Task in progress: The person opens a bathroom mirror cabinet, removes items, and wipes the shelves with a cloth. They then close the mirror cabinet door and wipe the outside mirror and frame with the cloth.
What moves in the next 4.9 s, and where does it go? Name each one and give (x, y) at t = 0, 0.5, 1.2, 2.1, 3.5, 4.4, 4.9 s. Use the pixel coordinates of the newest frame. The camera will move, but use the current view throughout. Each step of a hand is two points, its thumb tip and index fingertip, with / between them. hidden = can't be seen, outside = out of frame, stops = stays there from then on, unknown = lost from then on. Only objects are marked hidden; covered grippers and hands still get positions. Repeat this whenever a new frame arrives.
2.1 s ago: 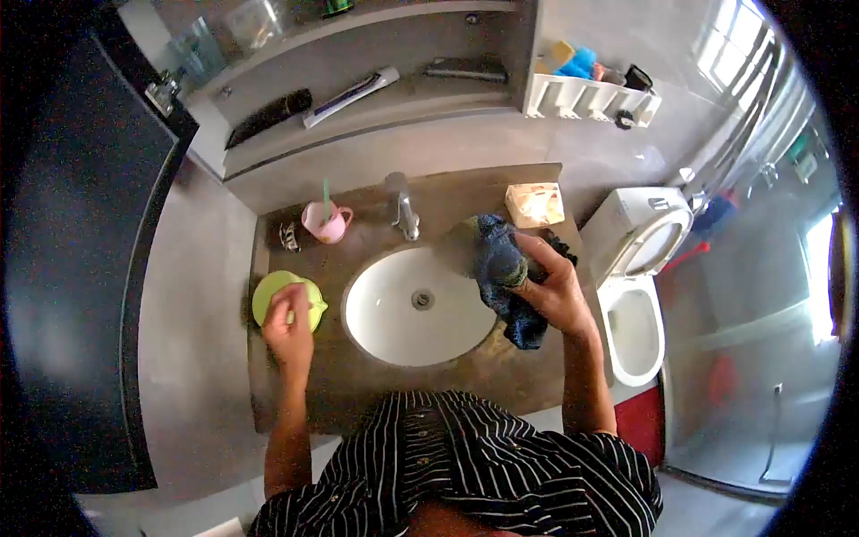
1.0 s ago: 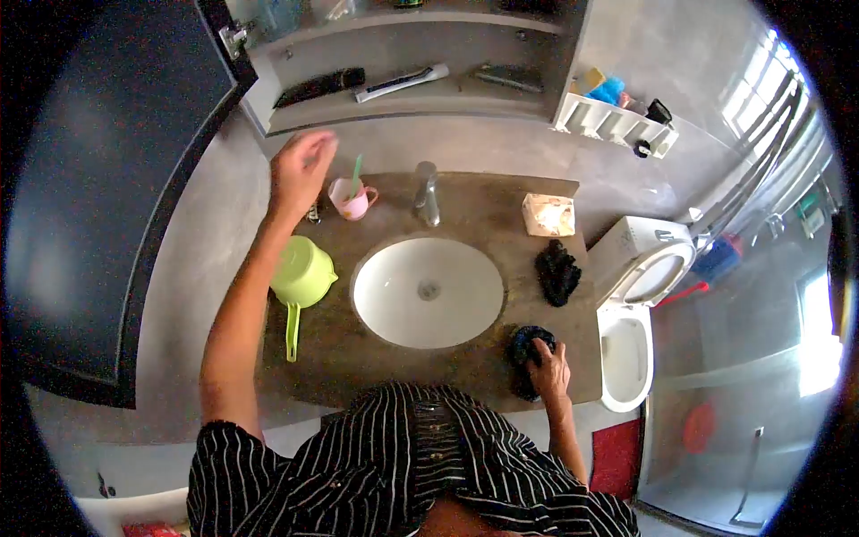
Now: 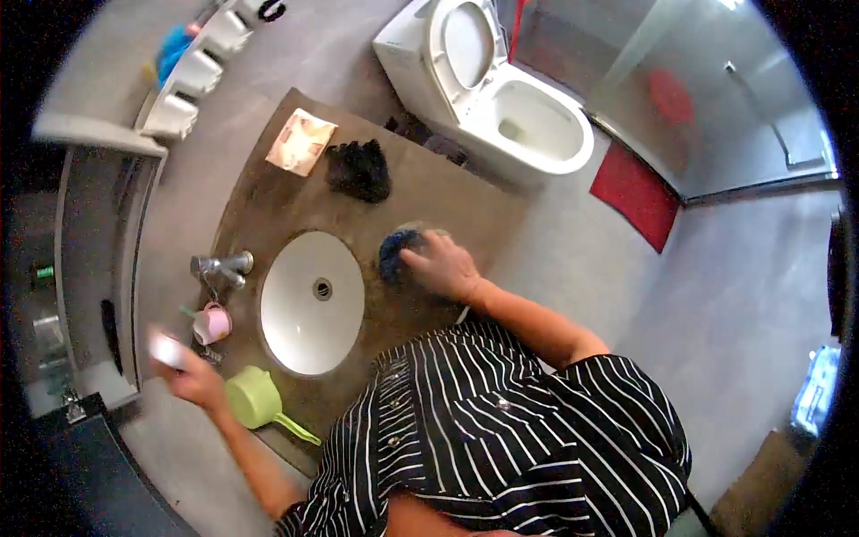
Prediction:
dark blue cleaning cloth: (400, 255) (400, 259) (435, 260) (441, 256) stops
white and blue toothpaste tube: (170, 353) (232, 333) (234, 403) (266, 459) (268, 457) (272, 457) (260, 457)
dark grey comb: hidden hidden hidden (108, 194) outside hidden hidden
left hand: (167, 340)/(158, 327) (248, 330)/(245, 325) (248, 391)/(247, 388) (264, 440)/(262, 443) (264, 441)/(266, 442) (270, 440)/(271, 441) (262, 436)/(262, 438)
right hand: (424, 271)/(406, 251) (424, 268)/(402, 257) (421, 257)/(408, 239) (117, 177)/(109, 170) outside (175, 24)/outside (110, 240)/(106, 232)

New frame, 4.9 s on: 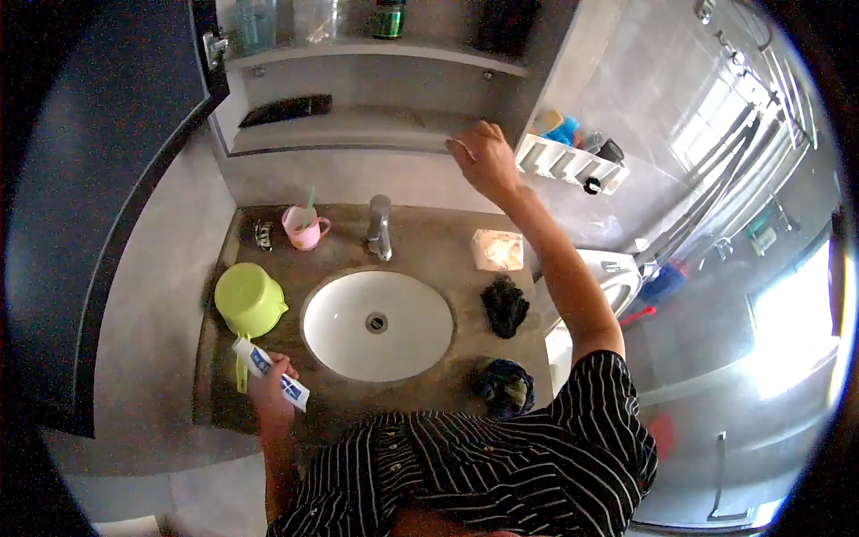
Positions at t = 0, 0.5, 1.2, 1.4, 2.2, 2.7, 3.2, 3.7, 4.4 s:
white and blue toothpaste tube: (271, 373) (255, 386) (265, 334) (249, 344) (241, 371) (324, 361) (319, 364) (295, 404) (295, 404)
black cosmetic tube: (286, 110) (286, 110) (286, 110) (286, 110) (305, 194) (373, 326) (422, 358) (420, 349) (382, 363)
left hand: (283, 361)/(277, 360) (272, 370)/(264, 369) (278, 307)/(279, 301) (262, 320)/(267, 316) (253, 344)/(261, 343) (315, 324)/(329, 318) (317, 370)/(307, 373) (329, 382)/(301, 359) (360, 362)/(386, 355)
right hand: (455, 146)/(457, 138) (425, 123)/(433, 119) (297, 318)/(302, 307) (271, 265)/(271, 254) (340, 231)/(356, 206) (393, 376)/(413, 348) (436, 395)/(450, 378) (436, 388)/(448, 373) (488, 393)/(502, 371)

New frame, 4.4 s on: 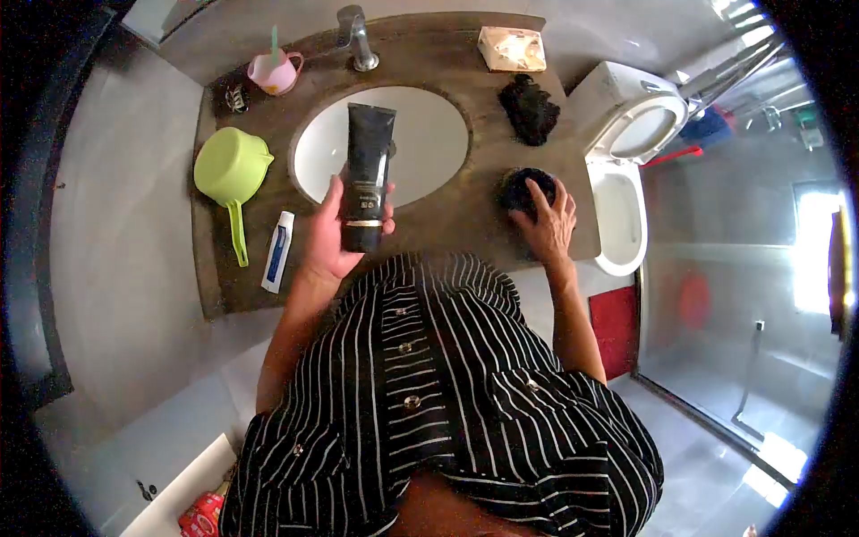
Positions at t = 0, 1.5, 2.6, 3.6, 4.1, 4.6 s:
dark blue cleaning cloth: (525, 193) (422, 115) (335, 123) outside outside outside
black cosmetic tube: (366, 175) (363, 214) (344, 216) (251, 226) (249, 235) (231, 203)
left hand: (333, 176)/(369, 162) (317, 209)/(365, 208) (318, 184)/(348, 174) (228, 234)/(257, 216) (221, 242)/(246, 225) (200, 208)/(226, 189)
right hand: (520, 213)/(535, 183) (420, 101)/(437, 85) (337, 157)/(357, 113) outside outside outside

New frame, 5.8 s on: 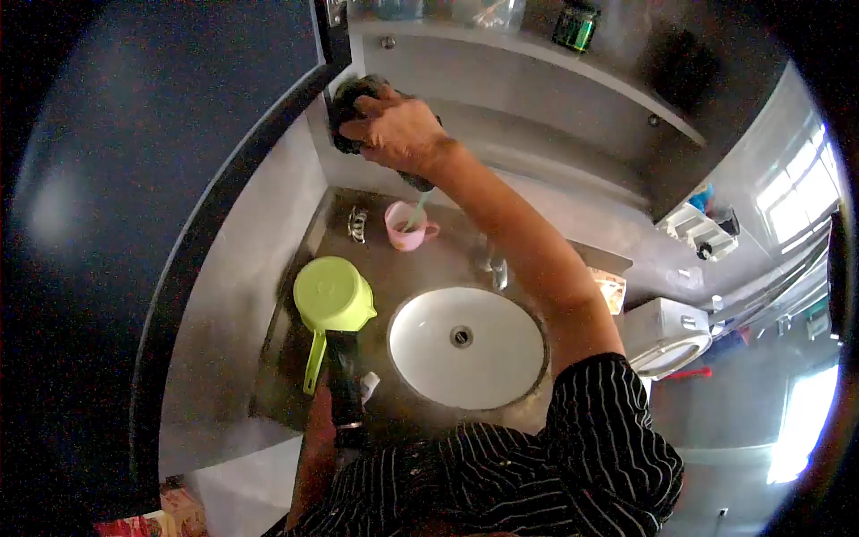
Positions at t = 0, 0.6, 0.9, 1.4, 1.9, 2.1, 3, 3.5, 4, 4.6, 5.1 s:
dark blue cleaning cloth: (365, 118) (416, 143) (362, 163) (600, 231) (636, 238) (548, 212) (409, 136) (624, 181) (622, 183) (623, 187) (621, 194)
black cosmetic tube: (345, 384) (336, 394) (340, 390) (373, 400) (343, 421) (337, 411) (340, 374) (404, 308) (414, 123) (427, 92) (408, 121)
left hand: (318, 377)/(334, 366) (316, 393)/(331, 377) (318, 383)/(342, 379) (334, 390)/(358, 388) (317, 403)/(343, 401) (311, 398)/(336, 395) (313, 372)/(330, 354) (362, 282)/(380, 259) (388, 104)/(389, 108) (410, 84)/(400, 100) (246, 243)/(263, 253)
right hand: (367, 147)/(347, 130) (415, 157)/(413, 144) (347, 144)/(355, 135) (597, 206)/(608, 192) (639, 201)/(636, 191) (544, 168)/(542, 179) (395, 107)/(409, 92) (623, 150)/(626, 131) (628, 154)/(635, 149) (624, 163)/(634, 159) (621, 173)/(628, 160)

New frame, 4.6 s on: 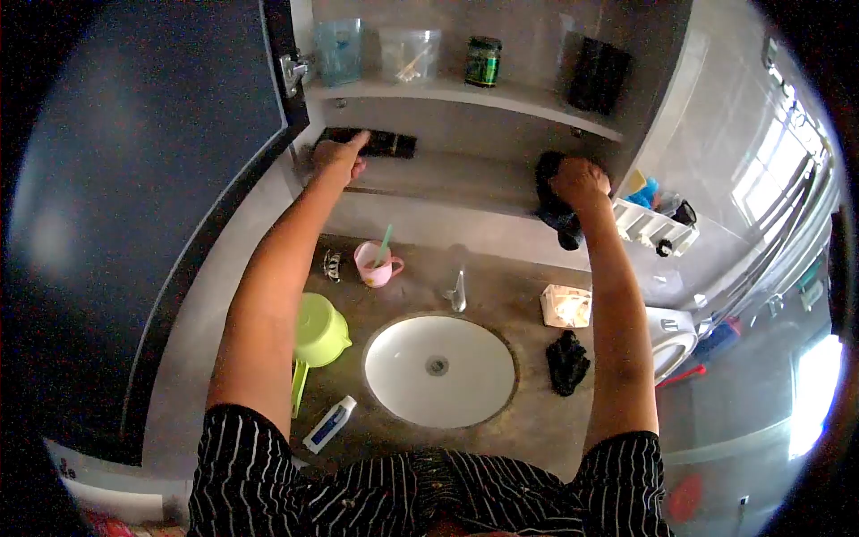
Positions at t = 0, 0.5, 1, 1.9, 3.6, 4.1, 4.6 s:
dark blue cleaning cloth: (557, 199) (553, 208) (351, 197) (118, 440) hidden hidden hidden
black-framed mirror cabinet door: (141, 181) (141, 181) (120, 190) (110, 188) (93, 88) hidden hidden
left hand: (362, 137)/(356, 152) (232, 268)/(245, 276) (116, 413)/(94, 394) (80, 427)/(79, 386) (88, 427)/(96, 377) unknown
right hand: (552, 177)/(565, 171) (550, 186)/(557, 174) (377, 147)/(390, 116) (199, 368)/(161, 342) unknown

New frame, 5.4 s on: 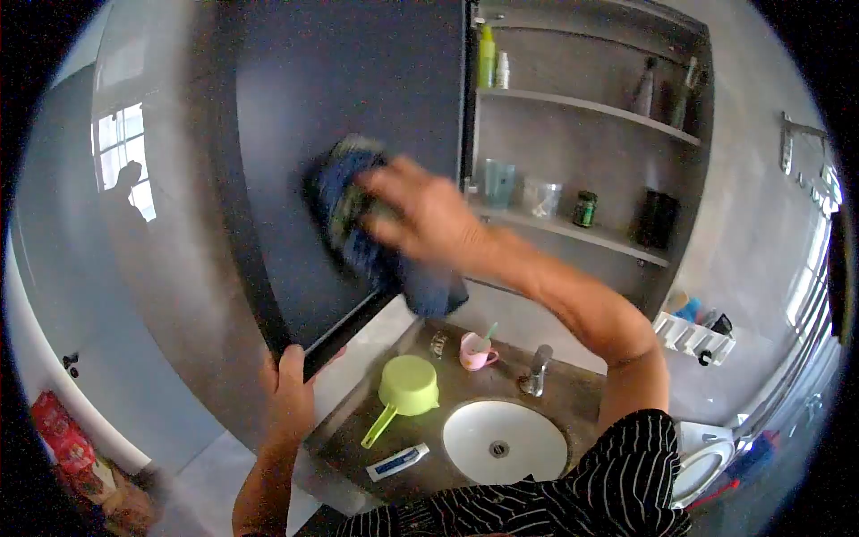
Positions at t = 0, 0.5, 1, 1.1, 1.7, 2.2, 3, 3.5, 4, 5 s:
dark blue cleaning cloth: (369, 222) (540, 421) (626, 475) (621, 490) (556, 527) (508, 513) stops
white and blue toothpaste tube: (397, 462) (397, 462) (397, 462) (397, 462) (401, 457) (408, 458) (585, 288) (598, 287) (605, 299) (605, 299)
black-framed mirror cabinet door: (352, 134) (465, 204) (596, 296) (643, 307) (640, 272) stops
left hand: (307, 353)/(303, 331) (491, 410)/(448, 363) (657, 355)/(673, 310) (625, 376)/(647, 345) (395, 471)/(389, 455) (399, 469)/(397, 454) (413, 444)/(408, 436) (388, 451)/(385, 446) (439, 449)/(439, 445) outside
right hand: (376, 220)/(370, 182) (534, 418)/(534, 389) (640, 458)/(640, 446) (633, 477)/(632, 468) (553, 525)/(559, 510) (486, 495)/(487, 468) (604, 312)/(599, 295) (612, 291)/(614, 280) (480, 453)/(474, 441) (552, 281)/(559, 272)

